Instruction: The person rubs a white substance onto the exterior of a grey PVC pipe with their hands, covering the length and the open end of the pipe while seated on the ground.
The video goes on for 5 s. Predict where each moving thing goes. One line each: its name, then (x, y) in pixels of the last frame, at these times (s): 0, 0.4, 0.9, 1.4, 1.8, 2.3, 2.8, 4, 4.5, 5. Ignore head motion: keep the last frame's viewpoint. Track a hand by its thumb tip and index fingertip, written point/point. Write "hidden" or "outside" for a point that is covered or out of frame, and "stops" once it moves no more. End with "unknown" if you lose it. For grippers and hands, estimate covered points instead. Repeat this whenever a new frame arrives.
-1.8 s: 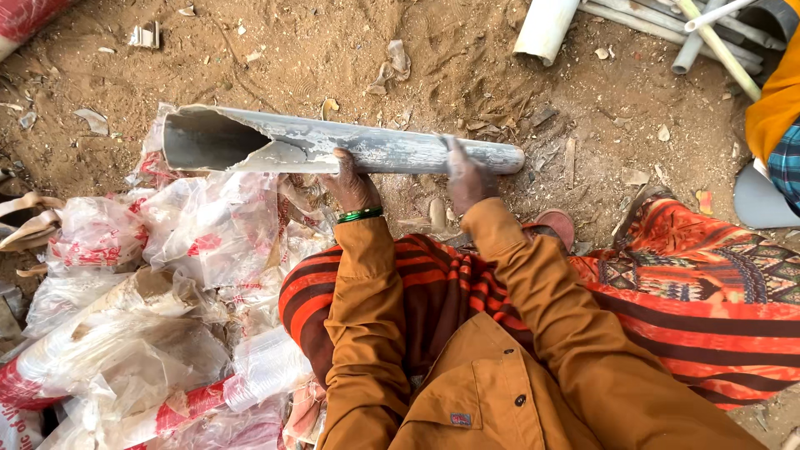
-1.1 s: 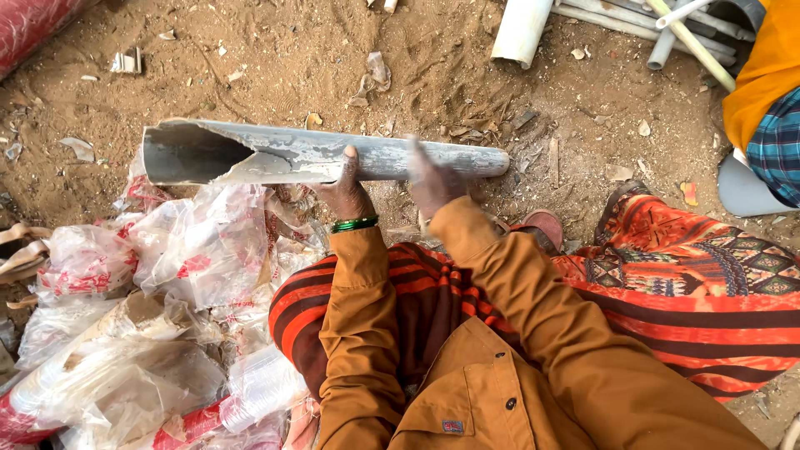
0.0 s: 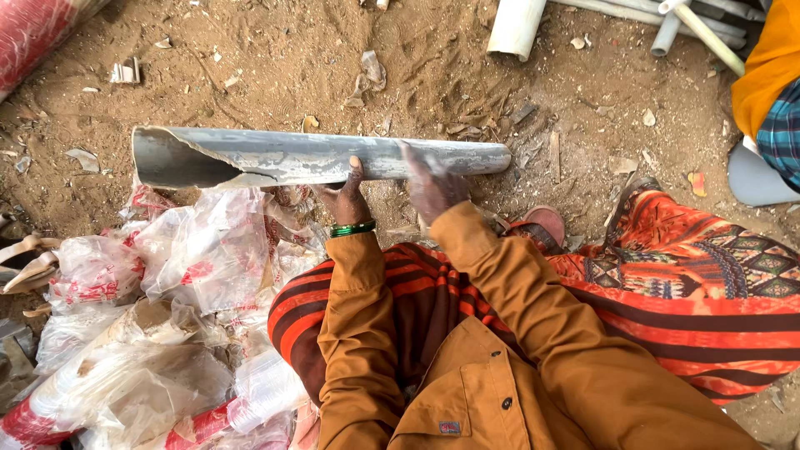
grey PVC pipe with broken end: (315, 159) (316, 156) (315, 159) (312, 167) (312, 155) (312, 156) (313, 162) (317, 165) (324, 157) (332, 150)
small metal scraper blade: (408, 155) (399, 157) (412, 160) (412, 162) (377, 157) (368, 153) (367, 157) (469, 155) (437, 154) (401, 149)
left hand: (358, 162)/(324, 152) (361, 164)/(323, 151) (363, 167)/(326, 151) (351, 175)/(326, 152) (343, 170)/(327, 156) (342, 170)/(331, 158) (343, 172)/(332, 156) (343, 166)/(321, 150) (346, 166)/(334, 159) (368, 157)/(360, 147)
right hand: (414, 159)/(421, 145) (417, 178)/(410, 153) (423, 165)/(427, 157) (413, 164)/(407, 134) (393, 173)/(379, 145) (385, 169)/(373, 142) (384, 175)/(374, 142) (477, 162)/(477, 144) (426, 170)/(425, 134) (416, 161)/(415, 132)

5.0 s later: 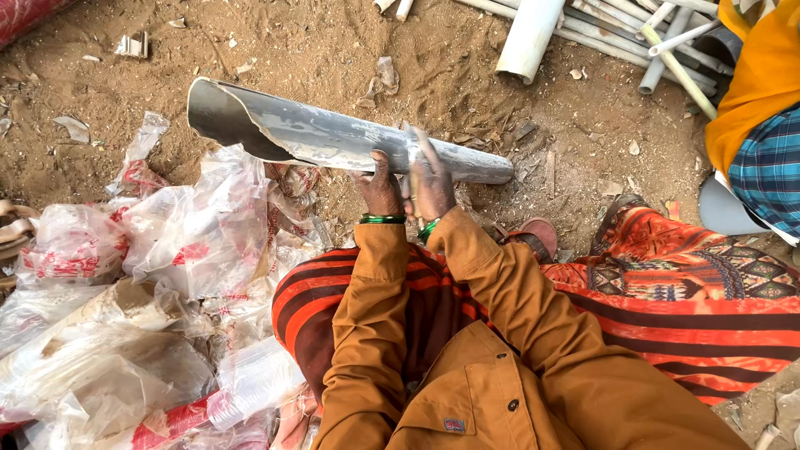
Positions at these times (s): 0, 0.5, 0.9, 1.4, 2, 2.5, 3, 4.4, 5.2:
grey PVC pipe with broken end: (344, 140) (360, 134) (364, 127) (362, 124) (368, 113) (373, 116) (375, 110) (367, 122) (366, 124)
small metal scraper blade: (414, 144) (447, 142) (441, 135) (445, 132) (442, 114) (436, 115) (467, 128) (470, 163) (458, 161)
left hand: (380, 149)/(370, 141) (394, 146)/(374, 135) (402, 142)/(384, 132) (401, 136)/(389, 123) (413, 133)/(392, 118) (414, 134)/(395, 116) (418, 135)/(399, 118) (401, 138)/(383, 120) (402, 140)/(382, 124)
right hand: (429, 155)/(428, 130) (442, 147)/(441, 121) (440, 146)/(439, 119) (445, 144)/(445, 121) (449, 131)/(446, 104) (450, 127)/(443, 109) (458, 134)/(457, 114) (463, 153)/(467, 150) (452, 149)/(455, 151)

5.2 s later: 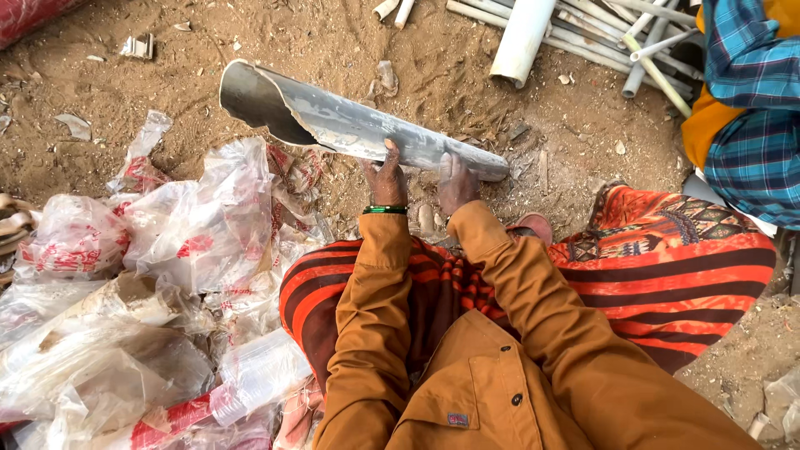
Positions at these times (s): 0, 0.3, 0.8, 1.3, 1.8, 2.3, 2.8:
small metal scraper blade: (445, 164) (422, 158) (431, 145) (437, 145) (433, 150) (443, 150) (432, 147)
left hand: (392, 144)/(373, 130) (396, 143)/(386, 131) (390, 145)/(378, 131) (387, 149)/(373, 133) (380, 150)/(369, 137) (384, 146)/(368, 133) (374, 146)/(378, 135)
right hand: (439, 152)/(441, 155) (430, 152)/(433, 147) (435, 147)/(433, 122) (439, 154)/(438, 117) (444, 142)/(435, 130) (441, 149)/(436, 122) (432, 141)/(434, 116)

